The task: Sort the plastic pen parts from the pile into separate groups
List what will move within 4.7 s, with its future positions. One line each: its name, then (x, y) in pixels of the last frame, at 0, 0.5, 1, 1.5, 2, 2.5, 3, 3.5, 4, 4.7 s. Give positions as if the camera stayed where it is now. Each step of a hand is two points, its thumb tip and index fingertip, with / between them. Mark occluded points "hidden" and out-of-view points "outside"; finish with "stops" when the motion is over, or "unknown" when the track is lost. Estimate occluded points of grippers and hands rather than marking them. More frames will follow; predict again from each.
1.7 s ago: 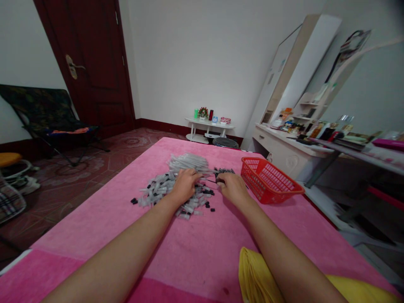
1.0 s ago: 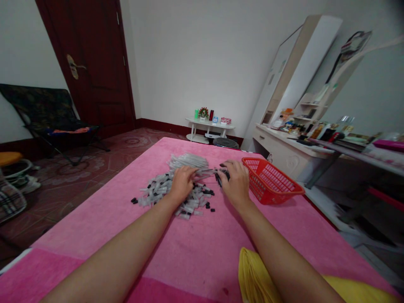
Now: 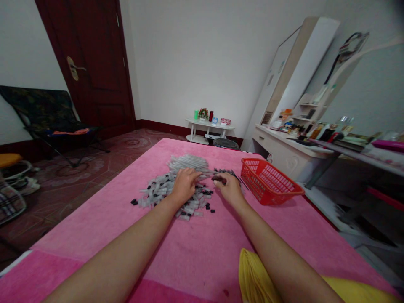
clear pen barrel: (201, 175) (203, 177) (203, 177) (203, 178) (204, 178) (206, 178) (206, 178) (202, 174) (186, 167) (186, 168)
left hand: (194, 180)/(203, 175) (198, 182)/(207, 179) (199, 183)/(208, 180) (200, 184)/(208, 181) (200, 184)/(209, 181) (200, 185)/(210, 182) (201, 184)/(210, 182) (197, 178)/(204, 175) (192, 166)/(188, 165) (191, 166)/(188, 166)
right hand: (216, 181)/(212, 179) (212, 183)/(211, 180) (212, 183)/(209, 180) (211, 182)/(211, 183) (211, 182)/(211, 186) (212, 179)/(213, 189) (211, 181)/(213, 189) (208, 186)/(211, 192) (212, 206)/(207, 205) (210, 192)/(207, 186)

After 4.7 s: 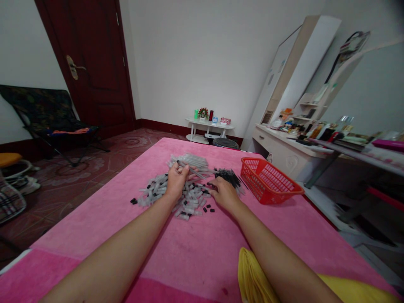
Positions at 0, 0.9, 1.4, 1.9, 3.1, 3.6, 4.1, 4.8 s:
clear pen barrel: (186, 167) (190, 171) (191, 172) (194, 173) (197, 174) (244, 158) hidden hidden
left hand: (190, 165)/(187, 165) (191, 166)/(188, 166) (190, 165)/(187, 166) (193, 167)/(189, 167) (198, 168)/(193, 166) (194, 174)/(196, 173) (197, 184)/(200, 181) (196, 185)/(196, 182)
right hand: (210, 191)/(207, 185) (211, 186)/(209, 185) (212, 185)/(211, 184) (212, 184)/(210, 182) (210, 186)/(210, 188) (246, 165)/(247, 165) (242, 171)/(240, 170) (219, 191)/(218, 189)

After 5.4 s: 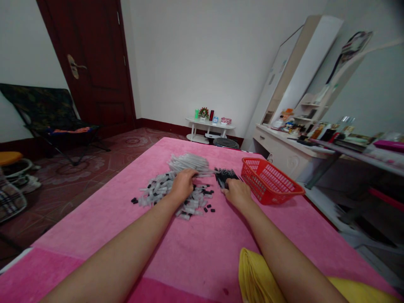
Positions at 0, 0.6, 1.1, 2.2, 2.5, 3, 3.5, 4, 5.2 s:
black pen refill: hidden hidden (230, 178) (224, 175) (214, 173) hidden hidden hidden hidden
right hand: (224, 189)/(227, 187) (223, 191)/(227, 190) (239, 187)/(236, 187) (240, 183)/(236, 183) (221, 177)/(218, 175) (214, 189)/(211, 180) (217, 187)/(213, 185) (217, 180)/(220, 178) (216, 180)/(217, 180)

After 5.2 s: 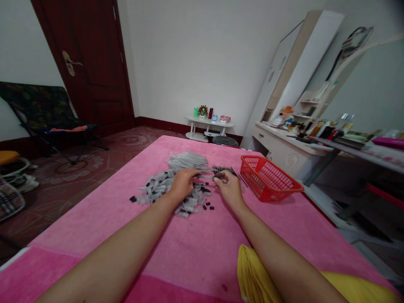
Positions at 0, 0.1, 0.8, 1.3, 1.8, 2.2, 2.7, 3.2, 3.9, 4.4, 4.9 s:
clear pen barrel: (202, 174) (202, 174) (203, 173) (203, 173) (203, 174) (203, 174) (185, 162) (189, 167) (198, 171) (199, 171) (202, 172)
left hand: (194, 179)/(202, 176) (194, 179)/(202, 176) (194, 179)/(203, 175) (194, 179)/(202, 176) (194, 179)/(203, 176) (194, 180)/(203, 177) (191, 167)/(190, 163) (199, 166)/(191, 163) (204, 169)/(199, 169) (205, 171)/(201, 171) (212, 178)/(208, 176)
right hand: (215, 178)/(216, 178) (215, 177)/(216, 181) (215, 178)/(216, 183) (216, 178)/(216, 181) (216, 177)/(216, 182) (215, 179)/(216, 182) (207, 195)/(207, 190) (212, 182)/(211, 179) (213, 180)/(212, 179) (214, 180)/(214, 178) (210, 183)/(211, 186)

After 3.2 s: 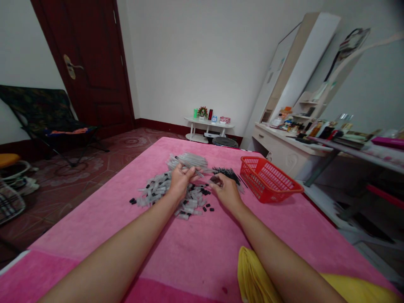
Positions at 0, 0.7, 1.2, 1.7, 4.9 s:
clear pen barrel: (189, 168) (197, 173) (198, 173) (202, 173) (276, 160)
left hand: (198, 167)/(190, 165) (203, 171)/(199, 171) (204, 173)/(200, 173) (211, 179)/(207, 177) (196, 181)/(196, 181)
right hand: (211, 184)/(211, 181) (213, 182)/(211, 180) (213, 181)/(213, 180) (210, 185)/(210, 188) (287, 158)/(287, 156)

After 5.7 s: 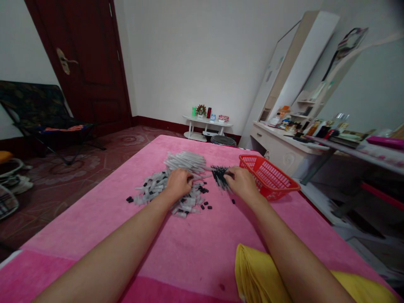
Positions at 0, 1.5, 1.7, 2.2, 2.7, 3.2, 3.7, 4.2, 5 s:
left hand: (191, 181)/(192, 180) (193, 164)/(191, 164) (192, 163)/(190, 164) (191, 163)/(189, 164) (180, 158)/(179, 160) (183, 159)/(182, 162) stops
right hand: (226, 175)/(226, 176) (223, 191)/(225, 190) (230, 189)/(230, 188) (227, 193)/(226, 191) (236, 178)/(234, 179) (234, 175)/(233, 176) (234, 175)/(232, 175) (230, 173)/(227, 173) (208, 192)/(208, 189)

